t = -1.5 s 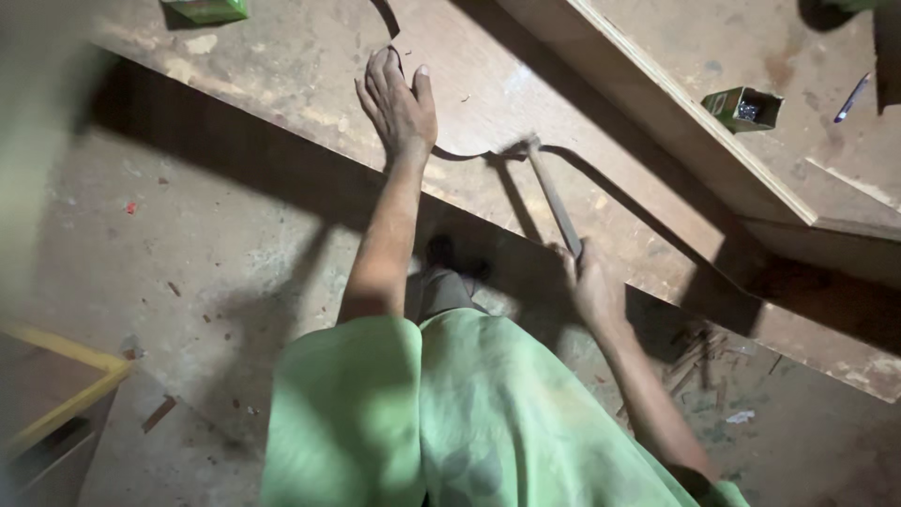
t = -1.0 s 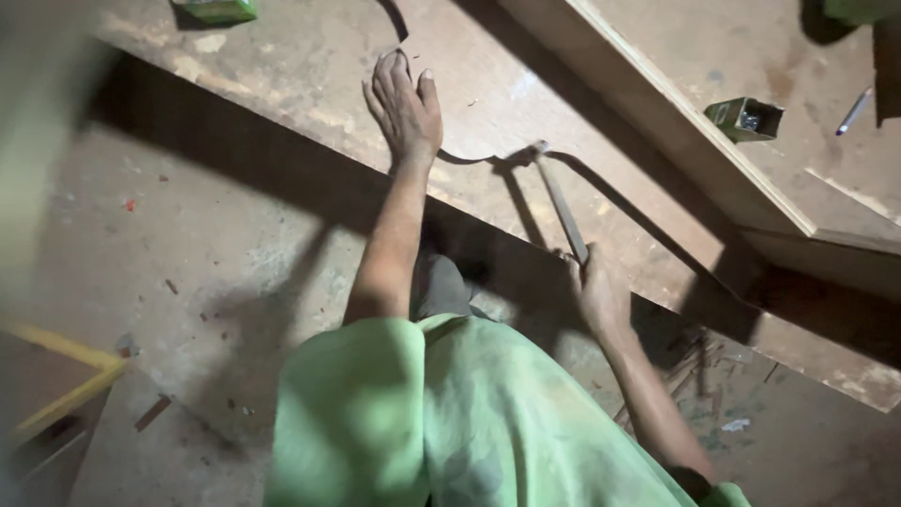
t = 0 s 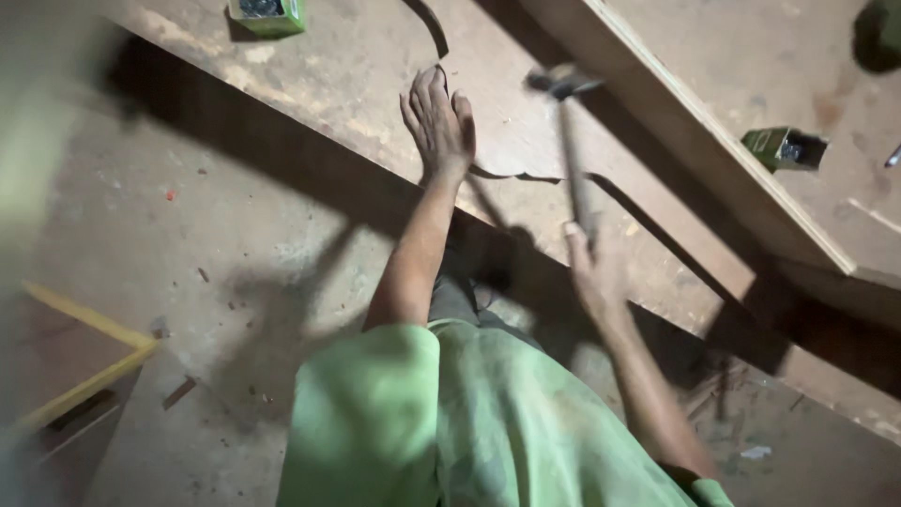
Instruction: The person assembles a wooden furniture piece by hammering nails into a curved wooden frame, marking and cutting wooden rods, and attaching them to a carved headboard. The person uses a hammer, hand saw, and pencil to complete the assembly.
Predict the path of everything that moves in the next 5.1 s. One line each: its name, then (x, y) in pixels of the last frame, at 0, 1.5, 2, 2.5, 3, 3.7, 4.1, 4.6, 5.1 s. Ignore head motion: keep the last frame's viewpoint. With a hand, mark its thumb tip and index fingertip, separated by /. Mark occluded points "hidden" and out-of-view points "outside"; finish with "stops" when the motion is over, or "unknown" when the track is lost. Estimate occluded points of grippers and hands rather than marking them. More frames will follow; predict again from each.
hammer with wooden handle: (574, 169) (656, 173) (612, 178) (519, 129) (502, 125) (567, 81) (529, 106) (528, 113) (530, 122)
left hand: (460, 102)/(439, 74) (453, 100)/(437, 71) (454, 103)/(441, 75) (450, 109)/(436, 79) (451, 106)/(441, 88) (447, 106)/(435, 83) (453, 111)/(428, 92) (448, 110)/(433, 91) (444, 105)/(435, 83)
right hand: (574, 231)/(586, 236) (606, 231)/(613, 226) (590, 232)/(602, 229) (527, 182)/(543, 179) (520, 176)/(537, 175) (548, 162)/(563, 159) (545, 175)/(564, 176) (547, 166)/(562, 162) (532, 176)/(547, 173)

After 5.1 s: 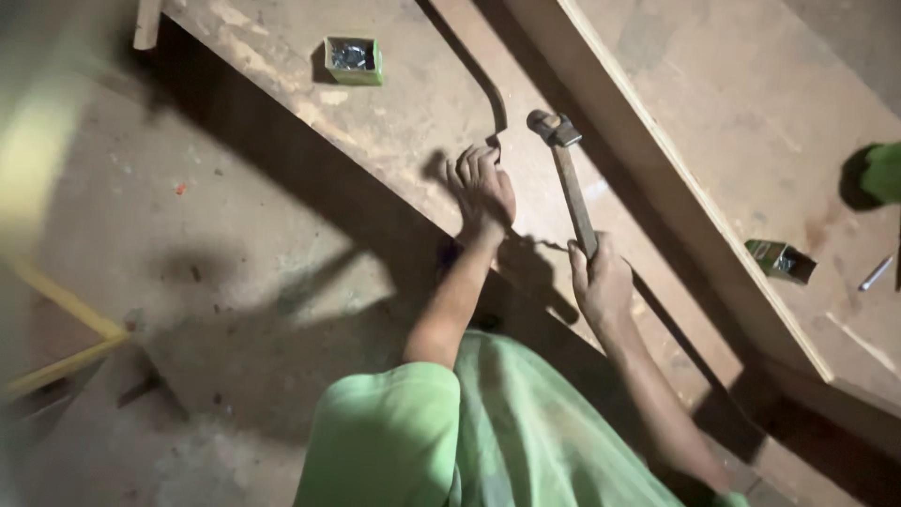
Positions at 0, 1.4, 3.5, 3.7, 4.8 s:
hammer with wooden handle: (574, 197) (804, 169) stops
left hand: (497, 167)/(493, 147) (503, 163)/(486, 145) outside outside (417, 75)/(429, 40)
right hand: (570, 246)/(582, 244) (714, 178)/(744, 145) (300, 109)/(321, 85) (300, 100)/(322, 74) (436, 283)/(460, 276)

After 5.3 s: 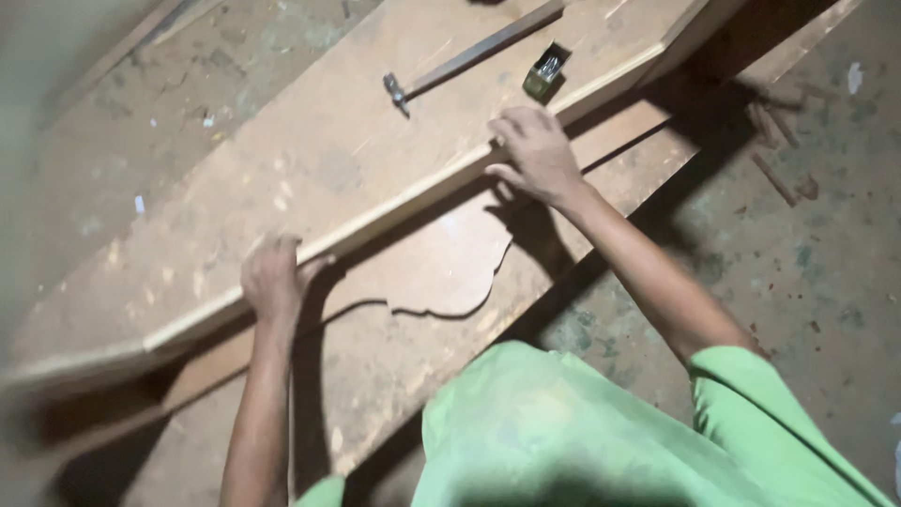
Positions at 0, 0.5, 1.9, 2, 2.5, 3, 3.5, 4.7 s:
wooden headboard frame with carved crest: (422, 211) (438, 254) (705, 453) (714, 466) (680, 444) (621, 461) (583, 401) (553, 398)
left hand: (332, 261)/(297, 243) (370, 309)/(331, 316) outside outside outside (578, 493)/(562, 489) (543, 451)/(529, 462) (513, 459)/(484, 457)
right hand: (493, 174)/(497, 130) (526, 215)/(536, 182) (742, 430)/(740, 405) (744, 430)/(733, 405) (714, 404)/(697, 396) (573, 346)/(566, 336) (625, 355)/(632, 334) (694, 430)/(681, 405)

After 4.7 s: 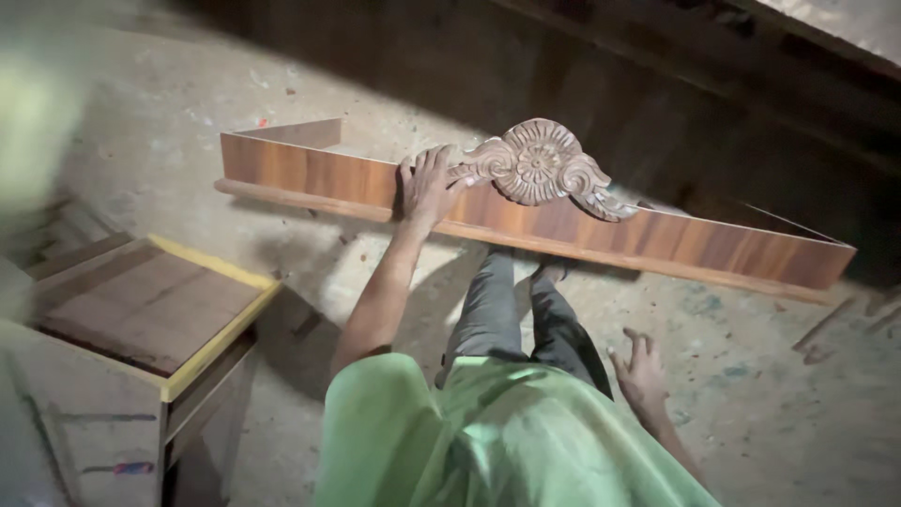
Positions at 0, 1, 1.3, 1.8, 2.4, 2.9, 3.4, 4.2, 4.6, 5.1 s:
left hand: (467, 182)/(448, 147) (496, 170)/(479, 133) (494, 170)/(493, 130) (493, 164)/(483, 139) (491, 178)/(473, 154) (562, 307)/(567, 304) (655, 326)/(643, 328) outside outside outside
right hand: (610, 349)/(627, 327) (618, 373)/(630, 358) (621, 370)/(631, 353) (617, 375)/(627, 358) (631, 376)/(639, 363) (686, 421)/(688, 407) (789, 437)/(785, 428) outside outside outside

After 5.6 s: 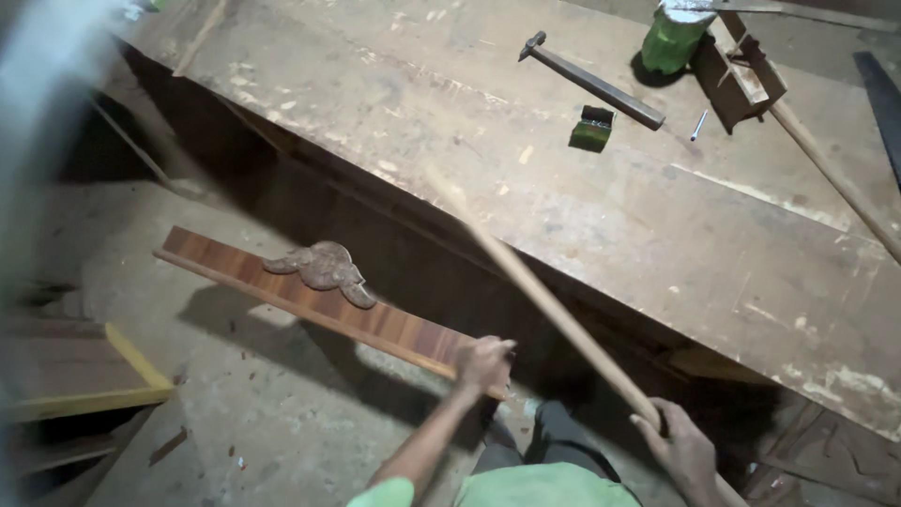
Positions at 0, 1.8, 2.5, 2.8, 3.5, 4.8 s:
long pale wooden rod: (605, 366) (527, 378) (492, 360) (489, 351) (529, 353) (483, 348)
blue and white pen: (698, 125) (643, 183) (490, 333) (489, 328) (498, 324) (478, 327)
left hand: (509, 344)/(513, 347) (470, 393)/(459, 373) (440, 355)/(438, 333) (423, 344)/(422, 321) (419, 338)/(419, 328) (421, 338)/(421, 317)
right hand: (635, 420)/(652, 402) (661, 212)/(659, 205) (508, 383)/(506, 362) (505, 372)/(505, 354) stops

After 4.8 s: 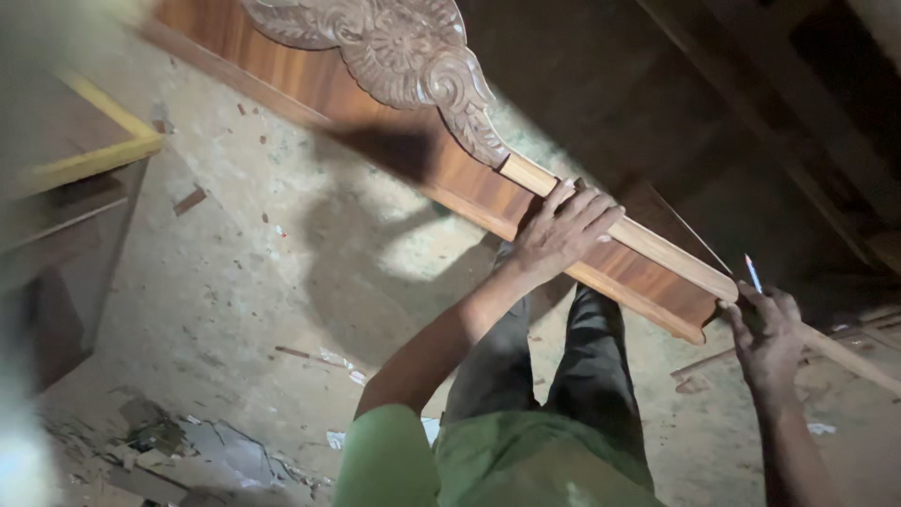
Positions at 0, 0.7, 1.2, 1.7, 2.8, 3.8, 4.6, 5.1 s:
long pale wooden rod: (725, 289) (716, 287) (713, 288) (715, 284) (727, 289) (725, 288) (728, 291) (744, 299)
blue and white pen: (753, 276) (756, 271) (751, 270) (754, 270) (756, 273) (559, 168) (551, 167) (616, 178)
left hand: (603, 238)/(616, 202) (586, 223)/(620, 195) (595, 229)/(630, 199) (585, 221)/(632, 197) (597, 231)/(617, 203) (582, 223)/(577, 202) (580, 221)/(572, 205) (593, 234)/(597, 214)
right hand: (728, 303)/(743, 286) (728, 301)/(744, 283) (720, 299)/(735, 279) (726, 300)/(741, 279) (723, 303)/(745, 281) (567, 165)/(558, 161) (556, 159)/(548, 158) (624, 178)/(618, 165)

